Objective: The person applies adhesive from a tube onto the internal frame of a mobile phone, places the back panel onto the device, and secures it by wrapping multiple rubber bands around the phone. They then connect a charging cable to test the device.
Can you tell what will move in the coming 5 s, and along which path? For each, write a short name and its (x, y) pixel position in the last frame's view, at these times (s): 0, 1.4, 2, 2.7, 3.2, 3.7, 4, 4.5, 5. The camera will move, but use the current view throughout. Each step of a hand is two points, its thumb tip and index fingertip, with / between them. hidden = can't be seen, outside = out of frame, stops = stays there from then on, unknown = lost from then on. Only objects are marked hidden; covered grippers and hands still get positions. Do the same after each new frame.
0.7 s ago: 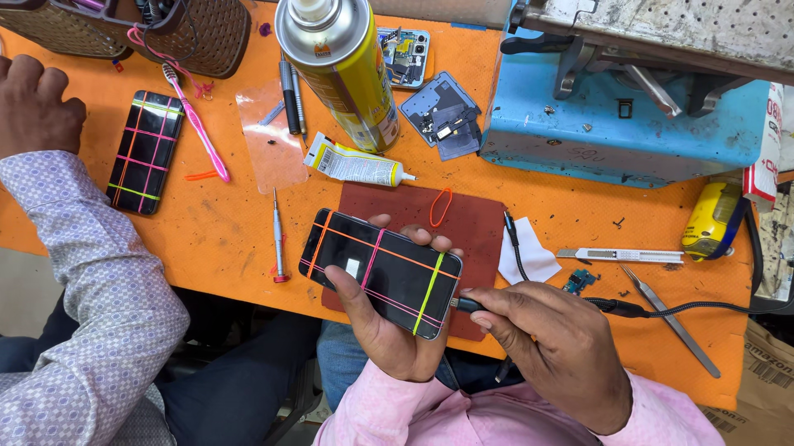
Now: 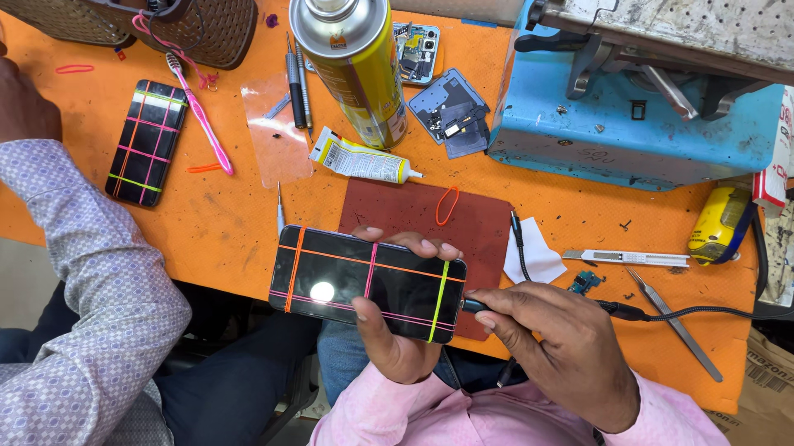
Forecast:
black smartphone wrapped in rubber bands: (368, 284) (375, 264) (371, 266) (375, 265) (375, 266) (375, 266) (374, 269) (368, 272) (240, 272)
black multi-head charging cable: (623, 311) (605, 323) (604, 323) (603, 325) (602, 324) (603, 322) (598, 324) (585, 322) (607, 340)
left hand: (352, 307)/(378, 234) (290, 291)/(363, 206) (291, 290)/(366, 211) (293, 281)/(361, 209) (296, 280)/(361, 209) (295, 282)/(361, 208) (294, 288)/(358, 210) (283, 276)/(345, 209) (149, 304)/(200, 218)
right hand: (485, 323)/(481, 295) (460, 305)/(468, 278) (459, 304)/(469, 282) (459, 305)/(467, 282) (460, 305)/(468, 283) (457, 306)/(465, 286) (456, 307)/(463, 289) (442, 307)/(453, 291) (485, 319)/(494, 299)

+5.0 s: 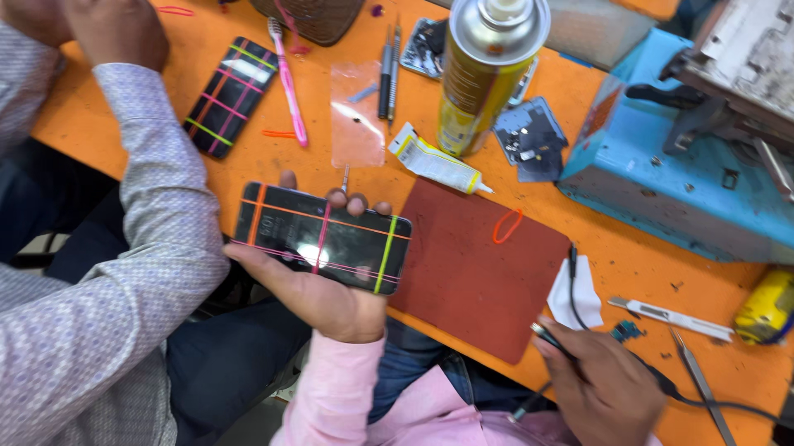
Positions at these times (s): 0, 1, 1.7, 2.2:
black smartphone wrapped in rubber bands: (323, 238) (222, 117) (226, 111) (236, 112)
black multi-head charging cable: (660, 382) (686, 243) (701, 276) (701, 276)
small teal circuit board: (627, 331) (627, 331) (561, 310) (513, 294)
left hand: (232, 250)/(299, 177) (223, 106)/(181, 70) (228, 112)/(183, 74) (243, 122)/(210, 94)
right hand: (541, 337)/(555, 319) (717, 263)/(757, 227) (635, 333)/(644, 316) (522, 325)/(528, 307)

